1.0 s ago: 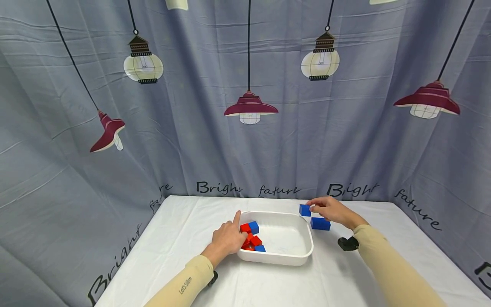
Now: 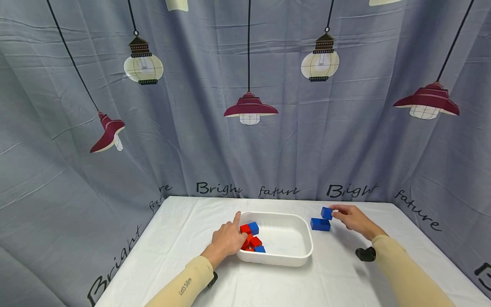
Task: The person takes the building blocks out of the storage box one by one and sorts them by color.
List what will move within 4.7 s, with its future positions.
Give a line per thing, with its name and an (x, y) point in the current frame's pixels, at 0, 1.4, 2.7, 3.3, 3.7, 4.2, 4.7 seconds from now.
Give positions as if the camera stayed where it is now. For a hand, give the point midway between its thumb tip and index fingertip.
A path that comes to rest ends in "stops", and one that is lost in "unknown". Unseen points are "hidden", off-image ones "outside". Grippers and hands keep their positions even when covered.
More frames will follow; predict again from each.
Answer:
blue cube block: (327, 213) (336, 224) stops
right hand: (337, 211) (345, 222) (343, 224) (335, 220) (327, 218) (314, 217) (304, 219)

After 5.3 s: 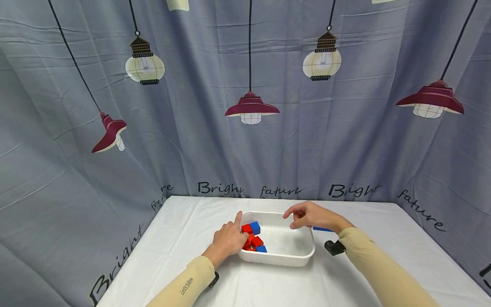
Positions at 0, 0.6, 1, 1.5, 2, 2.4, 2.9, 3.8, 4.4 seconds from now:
right hand: (293, 223) (281, 229) (276, 233) (271, 239) (270, 246) (272, 247) (273, 246) (276, 245) (276, 238)

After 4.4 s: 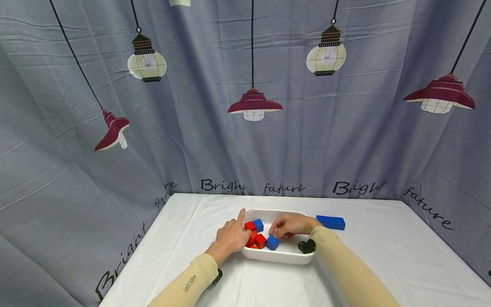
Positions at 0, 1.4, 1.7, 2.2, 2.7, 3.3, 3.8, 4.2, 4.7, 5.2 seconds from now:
blue cube block: (272, 243) (268, 236) (267, 235) (267, 235) (267, 235) (267, 234) (269, 229) (271, 225) (283, 217) (295, 213)
right hand: (279, 236) (276, 233) (276, 232) (275, 234) (275, 234) (276, 232) (277, 229) (280, 224) (291, 216) (304, 211)

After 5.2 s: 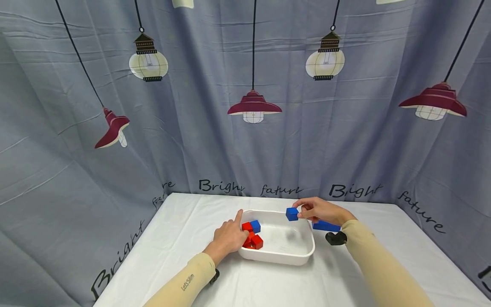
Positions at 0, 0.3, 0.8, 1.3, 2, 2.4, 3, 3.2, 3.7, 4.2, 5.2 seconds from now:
blue cube block: (292, 214) (301, 211) (316, 211) (329, 213) (344, 215) (346, 221) (344, 226) stops
right hand: (301, 213) (311, 210) (326, 210) (337, 211) (354, 214) (357, 220) (355, 225) (355, 225) (353, 223) (337, 212) (299, 207)

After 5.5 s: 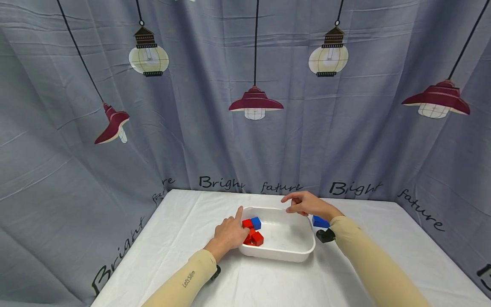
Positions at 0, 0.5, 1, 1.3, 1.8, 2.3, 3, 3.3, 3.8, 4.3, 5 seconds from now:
blue cube block: (256, 223) (256, 223) (256, 223) (256, 223) (256, 223) (257, 225) (258, 226) (259, 227) (262, 229) (265, 224) (282, 218)
right hand: (289, 207) (275, 214) (268, 219) (265, 221) (264, 222) (265, 224) (266, 226) (267, 226) (269, 227) (273, 222) (290, 215)

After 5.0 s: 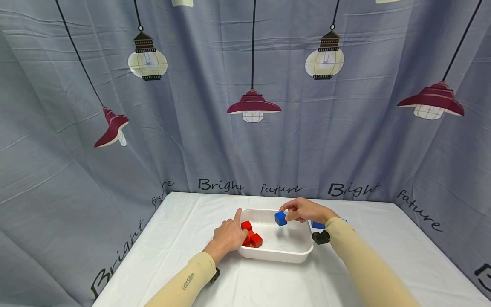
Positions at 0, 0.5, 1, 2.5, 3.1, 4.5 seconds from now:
blue cube block: (281, 219) (298, 213) (315, 212) (354, 217) (353, 226) (352, 229)
right hand: (288, 216) (306, 210) (323, 209) (364, 216) (363, 224) (335, 210)

